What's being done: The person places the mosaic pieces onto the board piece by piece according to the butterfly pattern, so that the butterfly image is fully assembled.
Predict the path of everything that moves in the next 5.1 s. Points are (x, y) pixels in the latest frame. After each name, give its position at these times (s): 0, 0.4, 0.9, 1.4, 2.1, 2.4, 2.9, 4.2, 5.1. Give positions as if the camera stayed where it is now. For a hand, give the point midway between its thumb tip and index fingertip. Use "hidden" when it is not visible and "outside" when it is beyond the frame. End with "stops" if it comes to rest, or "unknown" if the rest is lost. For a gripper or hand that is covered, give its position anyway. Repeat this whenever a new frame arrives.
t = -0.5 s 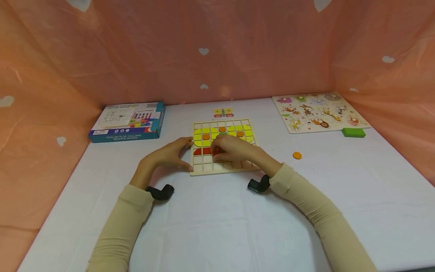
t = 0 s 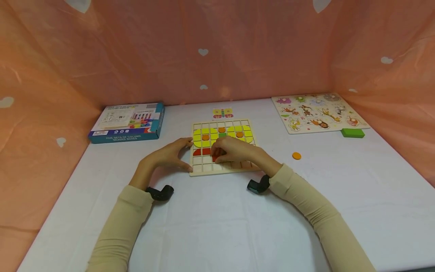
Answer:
orange round mosaic piece: (296, 156) (296, 156) (296, 156) (296, 156) (287, 153) (252, 143) (208, 154) (207, 159) (207, 159)
right hand: (211, 159) (211, 158) (238, 142) (289, 153) (281, 154) (248, 145) (202, 156) (228, 144) (267, 161)

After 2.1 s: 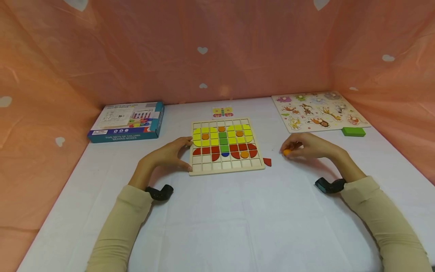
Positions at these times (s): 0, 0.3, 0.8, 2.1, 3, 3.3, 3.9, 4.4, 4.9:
orange round mosaic piece: (287, 152) (252, 143) (208, 153) (207, 158) (207, 158) (207, 158) (207, 158) hidden hidden
red quarter-circle mosaic piece: (268, 162) (268, 162) (268, 162) (268, 162) (267, 159) (270, 155) (211, 150) (197, 156) (197, 157)
right hand: (281, 154) (248, 144) (202, 155) (228, 143) (267, 161) (269, 156) (209, 151) (194, 158) (195, 158)

